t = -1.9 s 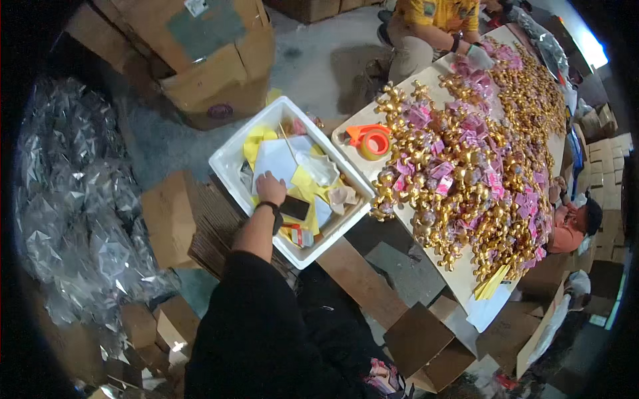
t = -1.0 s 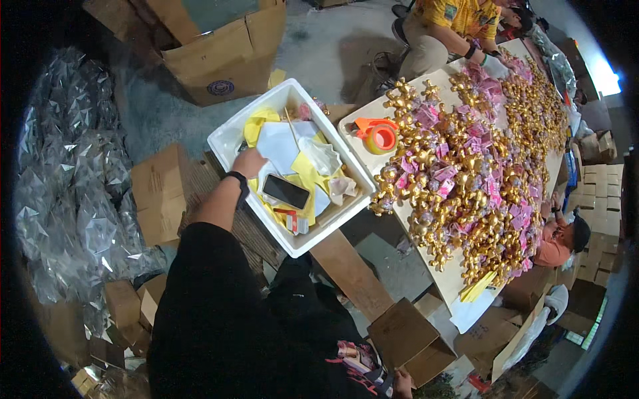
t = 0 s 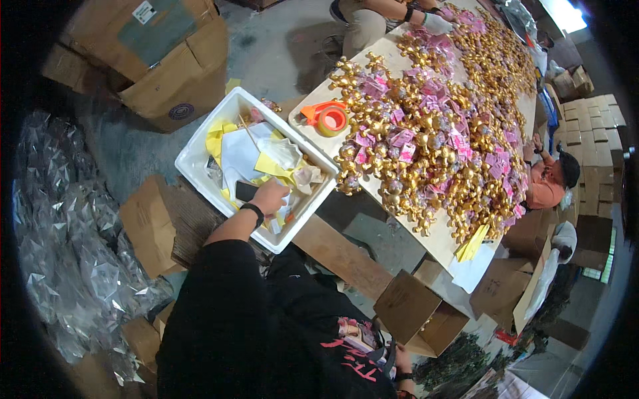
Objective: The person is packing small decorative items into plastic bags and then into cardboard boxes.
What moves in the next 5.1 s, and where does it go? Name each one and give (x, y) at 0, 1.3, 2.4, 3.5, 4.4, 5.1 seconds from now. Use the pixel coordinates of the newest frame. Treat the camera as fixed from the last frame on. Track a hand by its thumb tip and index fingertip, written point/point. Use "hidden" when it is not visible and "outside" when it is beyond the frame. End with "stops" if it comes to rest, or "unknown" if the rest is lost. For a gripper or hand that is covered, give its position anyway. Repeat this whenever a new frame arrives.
bundle of white wrapping sheets: (472, 268) (472, 268) (472, 268) (496, 275) (513, 328) (54, 285)
left hand: (283, 204)/(284, 196) (259, 184)/(261, 188) (436, 272)/(458, 257) (512, 255)/(511, 251) (576, 280)/(590, 242) unknown
right hand: (393, 343)/(388, 344) (379, 337)/(375, 338) (350, 377)/(343, 376) (368, 362)/(362, 362) (491, 360)/(504, 348) (361, 318)/(372, 267)

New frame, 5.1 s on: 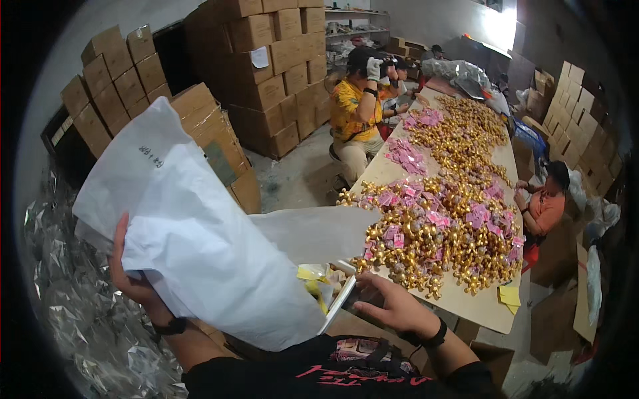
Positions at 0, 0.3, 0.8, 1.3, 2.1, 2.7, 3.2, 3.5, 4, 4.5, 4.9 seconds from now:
bundle of white wrapping sheets: (205, 244) (288, 249) (342, 282) (356, 284) (352, 273) (294, 278) (321, 279) (296, 275) (304, 265) (470, 313) (470, 313)
white wrapping sheet with black writing: hidden hidden hidden hidden (379, 277) (374, 304) (377, 315) (379, 327) (445, 342) (490, 366) (500, 356)
left hand: (130, 246)/(129, 215) (296, 278)/(294, 262) (346, 310)/(347, 305) (350, 310)/(353, 303) (326, 287)/(331, 279) (258, 239)/(255, 218) (327, 313)/(303, 294) (288, 298)/(287, 301) (309, 259)/(294, 250) (460, 339)/(467, 324) (503, 305)/(507, 298)
right hand: (360, 307)/(360, 278) (361, 288)/(355, 273) (392, 283)/(381, 291) (395, 288)/(385, 294) (394, 286)/(388, 293) (422, 304)/(421, 310) (408, 325)/(407, 330) (450, 331)/(448, 335) (558, 355)/(558, 338) unknown

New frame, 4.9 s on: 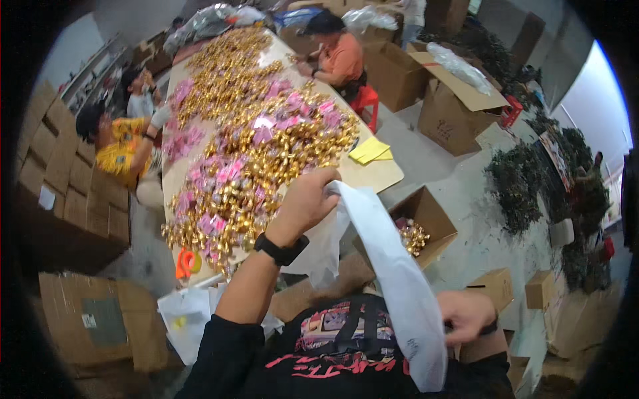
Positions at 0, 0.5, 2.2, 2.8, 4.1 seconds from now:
white wrapping sheet with black writing: (381, 251) (435, 226) (419, 221) (416, 203) (425, 197)
left hand: (338, 192)/(336, 183) (396, 201)/(385, 193) (377, 204)/(387, 197) (393, 173)/(384, 169) (392, 171)/(388, 176)
right hand: (434, 347)/(414, 339) (386, 215)/(415, 174) (447, 178)/(440, 173) (460, 164)/(453, 159) (466, 188)/(452, 182)

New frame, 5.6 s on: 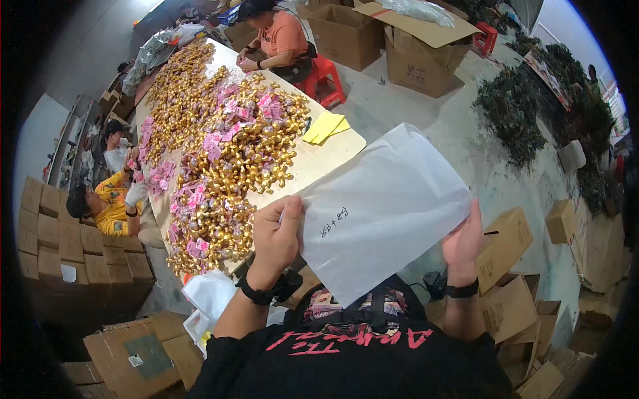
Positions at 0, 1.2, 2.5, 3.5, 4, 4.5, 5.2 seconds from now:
white wrapping sheet with black writing: (379, 214) (381, 187) (436, 192) (443, 165) (477, 167) (438, 152) (443, 180)
left hand: (297, 199)/(308, 213) (316, 188)/(326, 200) (439, 142)/(412, 142) (433, 117)/(420, 128) (484, 136)/(470, 137) (318, 152)/(327, 154) (409, 183)/(414, 181)
right hand: (475, 199)/(457, 188) (443, 170)/(431, 164) (484, 175)/(474, 167) (490, 174)/(478, 163) (484, 152)/(501, 121) (495, 145)/(487, 138) (485, 185)/(473, 180)

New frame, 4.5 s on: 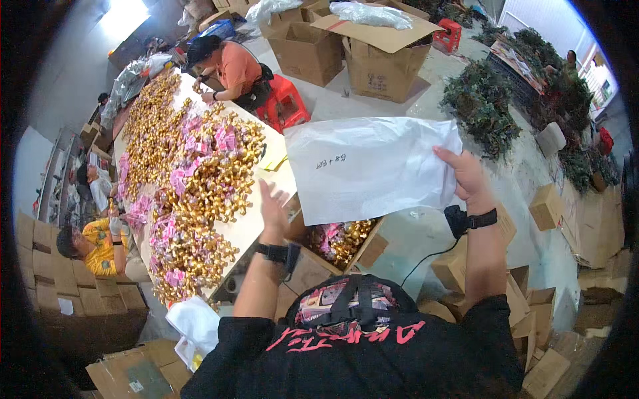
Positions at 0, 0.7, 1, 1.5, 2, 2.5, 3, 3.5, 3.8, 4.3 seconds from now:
white wrapping sheet with black writing: (371, 168) (387, 194) (404, 211) (417, 197) (379, 218) (379, 221) (384, 227) (338, 219) (337, 218) (336, 232)
left hand: (259, 182)/(272, 181) (363, 197)/(369, 194) (366, 192)/(373, 189) (358, 201)/(363, 196) (326, 207)/(327, 216) (322, 209)/(324, 209) (344, 227)/(339, 223) (297, 233)/(302, 239) (308, 242)/(313, 250) (328, 249)/(331, 259)
right hand: (434, 150)/(427, 143) (432, 193)/(420, 189) (467, 211)/(450, 204) (463, 212)/(455, 207) (426, 218)/(417, 215) (427, 221)/(427, 219) (420, 224)/(422, 223) (383, 210)/(397, 193) (335, 216)/(351, 191) (326, 235)/(342, 210)

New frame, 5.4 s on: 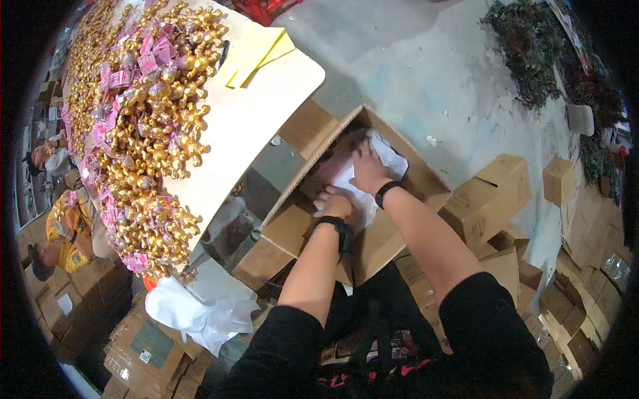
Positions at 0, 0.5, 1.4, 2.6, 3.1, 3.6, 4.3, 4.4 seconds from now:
white wrapping sheet with black writing: (359, 180) (364, 182) (333, 225) stops
bunch of gold ornaments with pink tags: hidden hidden (158, 242) (91, 276) (380, 164) (375, 151) stops
bunch of gold ornaments with pink tags: hidden hidden hidden hidden hidden (123, 207) (118, 224) (104, 236)
left hand: (356, 206)/(331, 188) (330, 178)/(320, 184) (158, 243)/(144, 252) (67, 328)/(61, 325) (307, 233)/(279, 193) (133, 206)/(112, 204) (100, 215)/(100, 212) (82, 227)/(82, 224)
right hand: (358, 186)/(364, 153) (375, 178)/(391, 153) (408, 257)/(416, 239) (380, 230)/(388, 220) (367, 242)/(374, 234) (382, 250)/(391, 240) (371, 264)/(380, 250) (371, 259)/(381, 245)

